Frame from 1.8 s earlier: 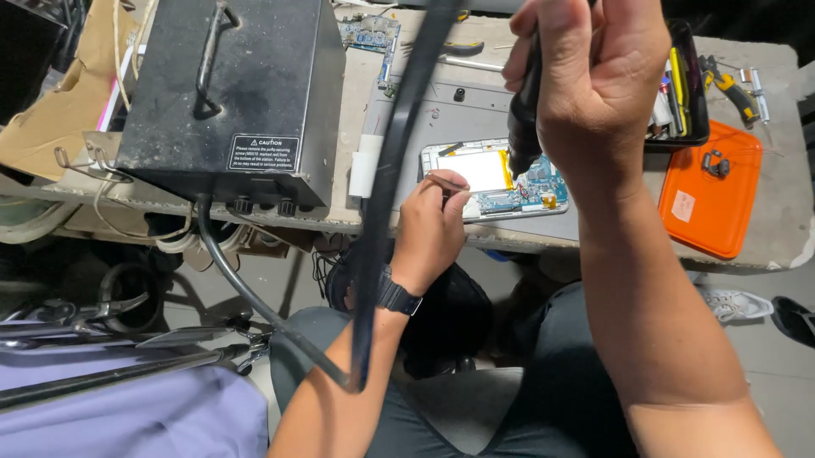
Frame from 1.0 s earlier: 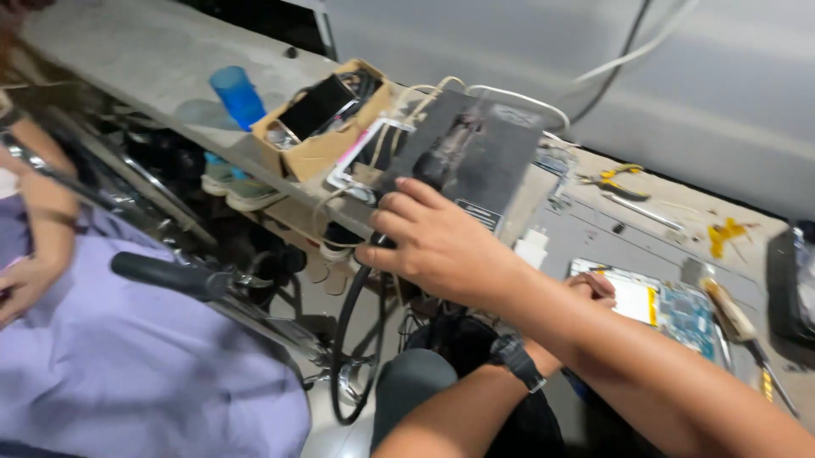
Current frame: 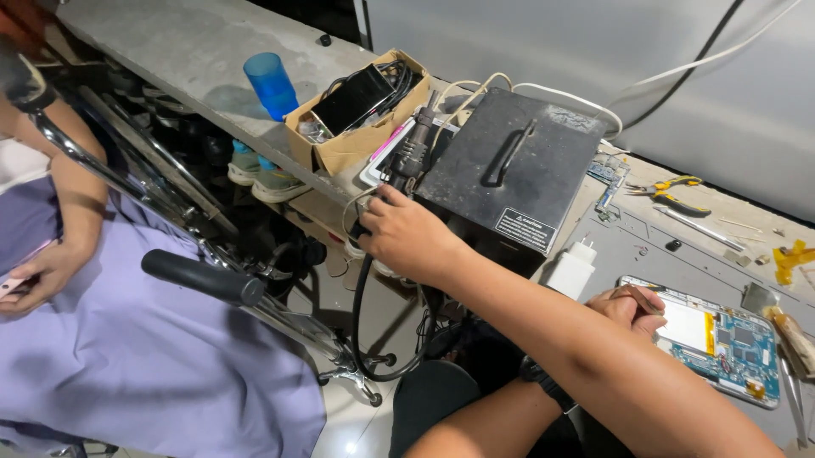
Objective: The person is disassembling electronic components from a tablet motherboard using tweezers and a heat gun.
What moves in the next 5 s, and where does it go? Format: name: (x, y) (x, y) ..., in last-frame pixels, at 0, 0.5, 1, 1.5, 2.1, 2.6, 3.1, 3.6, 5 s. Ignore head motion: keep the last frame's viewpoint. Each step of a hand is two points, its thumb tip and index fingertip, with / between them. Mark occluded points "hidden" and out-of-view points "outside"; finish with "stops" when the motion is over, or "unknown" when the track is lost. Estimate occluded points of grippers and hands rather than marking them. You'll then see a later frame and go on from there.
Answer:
black heat gun handpiece with hose: (410, 155) (404, 177) stops
metal tweezers: (644, 300) (623, 292) (703, 338) (747, 361) (727, 366) (728, 369) (727, 364) (723, 366) (809, 378)
left hand: (665, 316)/(658, 306) (640, 310)/(644, 298) (712, 353)/(701, 340) (669, 314)/(671, 305) (660, 307)/(661, 304) (662, 308)/(663, 305) (662, 308)/(664, 305) (661, 308)/(663, 305) (668, 313)/(668, 309)
right hand: (372, 240)/(373, 244) (715, 288)/(713, 264) (719, 362)/(716, 333) (720, 365)/(726, 346) (702, 363)/(708, 352) (697, 363)/(704, 353) (704, 363)/(711, 349) (696, 360)/(702, 352) (761, 365)/(776, 359)

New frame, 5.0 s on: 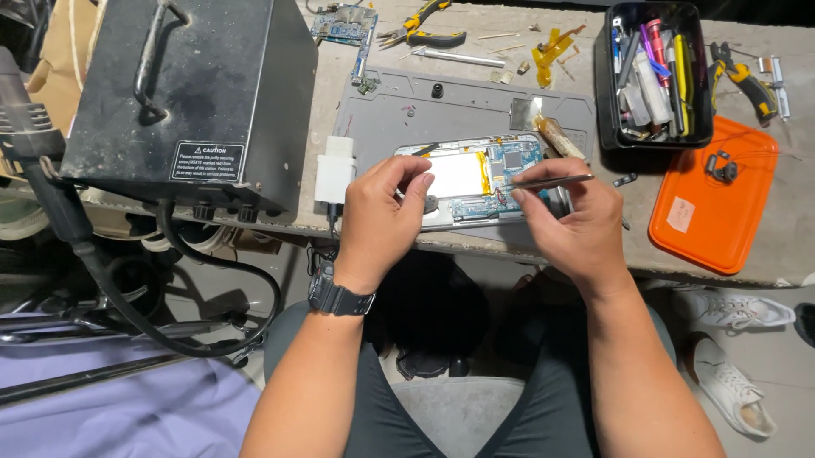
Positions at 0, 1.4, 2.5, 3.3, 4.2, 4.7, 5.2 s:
metal tweezers: (551, 182) (606, 171) (554, 180) (525, 176) (572, 162) (563, 170) (578, 167)
left hand: (426, 173)/(427, 168) outside/(373, 457) (525, 371)/(535, 351) (522, 355)/(534, 348) (523, 310)/(525, 309) (525, 311)/(525, 310) (528, 301)/(522, 302)
right hand: (517, 186)/(522, 176) (561, 180)/(582, 161) (524, 195)/(530, 181) (513, 175)/(513, 173) (542, 167)/(545, 160) (539, 177)/(543, 167) (551, 177)/(559, 166)

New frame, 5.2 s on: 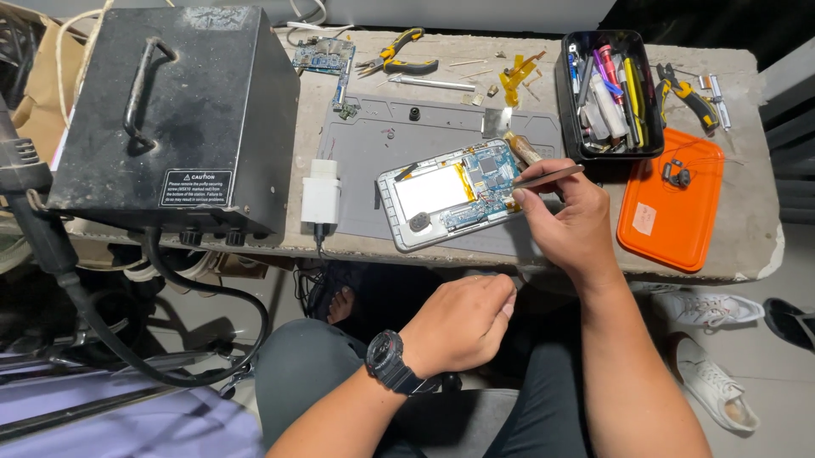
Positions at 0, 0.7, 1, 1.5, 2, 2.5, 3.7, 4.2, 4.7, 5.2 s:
metal tweezers: (545, 178) (560, 175) (577, 172) (599, 170) (601, 171) (602, 172) (592, 164) (589, 163) (595, 162) (592, 155)
left hand: (508, 307)/(503, 308) (509, 315)/(500, 315) (510, 310)/(499, 310) (513, 302)/(495, 309) (520, 305)/(512, 304) (522, 308)/(513, 306) (493, 300)/(512, 290) (502, 313)/(502, 308) (471, 309)/(518, 288) (420, 229)/(421, 205)
right hand: (522, 189)/(528, 178) (528, 190)/(534, 178) (540, 186)/(543, 176) (557, 185)/(563, 178) (562, 185)/(568, 175) (562, 185)/(567, 177) (550, 170)/(558, 159) (556, 165)/(563, 151) (558, 165)/(563, 152) (562, 161)/(551, 163)

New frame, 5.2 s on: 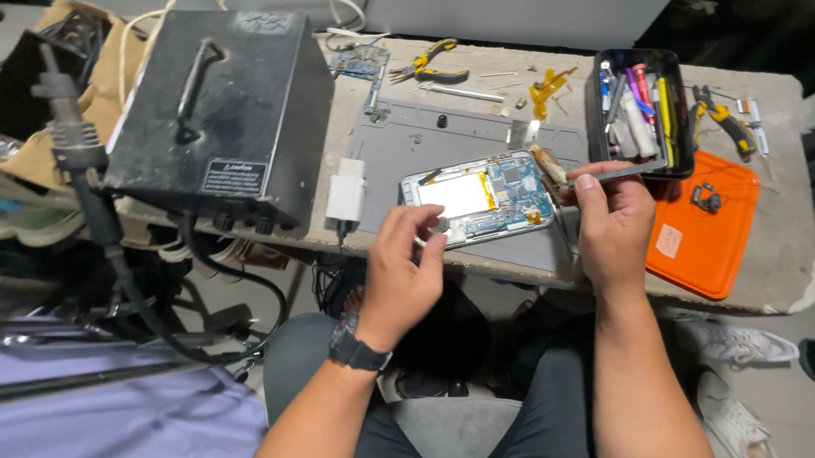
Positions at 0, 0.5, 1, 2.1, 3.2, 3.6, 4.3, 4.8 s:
opened tablet with blue motherboard: (476, 200) (476, 200) (476, 200) (474, 245) (479, 239) stops
metal tweezers: (618, 172) (503, 220) (478, 249) (539, 225) (566, 190) (582, 182) (562, 183) (559, 189)
left hand: (440, 232)/(442, 209) (409, 249)/(408, 250) (411, 239)/(405, 246) (502, 313)/(494, 303) (495, 315)/(499, 304) (453, 335)/(463, 335) (441, 225)/(439, 230) (441, 219)/(439, 223)
right hand: (586, 175)/(576, 177) (487, 232)/(482, 228) (468, 267)/(472, 267) (521, 238)/(513, 231) (537, 197)/(535, 196) (551, 186)/(550, 184) (532, 183)/(534, 180) (533, 189)/(532, 185)

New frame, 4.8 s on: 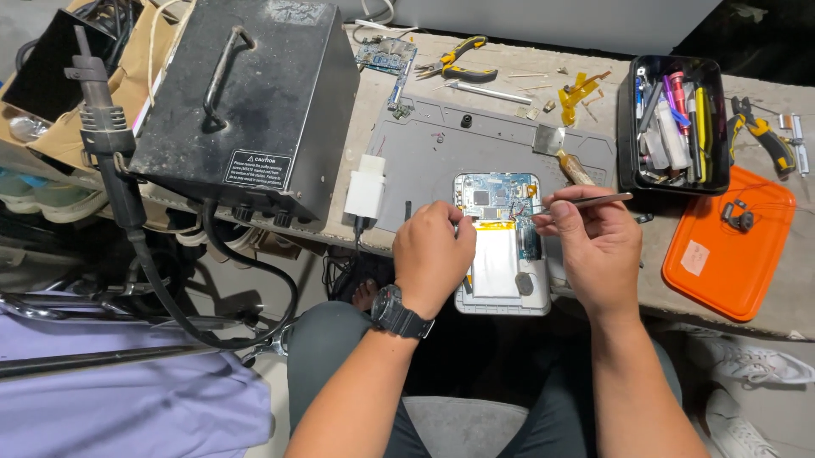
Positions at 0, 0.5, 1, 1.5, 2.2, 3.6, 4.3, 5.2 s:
metal tweezers: (588, 201) (602, 206) (591, 203) (569, 211) (749, 206) (634, 233) stops
left hand: (461, 222)/(459, 226) (453, 222)/(457, 228) (482, 222)/(486, 207) (486, 233)/(482, 216) (589, 235)/(572, 236) (433, 188)/(434, 185) (420, 191)/(439, 179) (423, 188)/(438, 182)
right hand: (559, 198)/(558, 194) (574, 201)/(573, 199) (561, 207)/(563, 200) (535, 211)/(534, 202) (676, 196)/(686, 186) (550, 226)/(545, 221) (445, 303)/(433, 301) (446, 303)/(440, 305)

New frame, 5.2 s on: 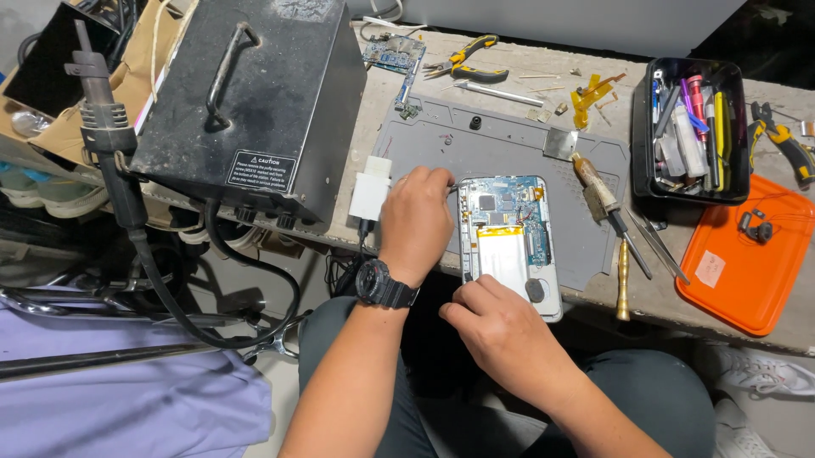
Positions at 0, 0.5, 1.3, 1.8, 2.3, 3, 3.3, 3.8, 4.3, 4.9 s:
metal tweezers: (453, 187) (454, 186) (466, 187) (472, 188) stops
small square metal shield plate: (560, 144) (560, 144) (560, 144) (560, 144) (560, 144) (560, 144) (560, 144) (561, 144) (538, 145) (512, 146)
left hand: (434, 191)/(449, 185) (441, 187)/(453, 185) (444, 198)/(459, 204) (466, 187)/(474, 184) (464, 188)/(469, 190) (477, 206)/(473, 187) stops
right hand: (457, 311)/(451, 313) (462, 310)/(453, 313) (465, 309)/(456, 311) (467, 310)/(453, 308) (464, 310)/(451, 307) (460, 314)/(451, 308) (461, 321)/(453, 311) (579, 142)/(577, 132) (554, 146)/(556, 135) (527, 136)/(521, 127)

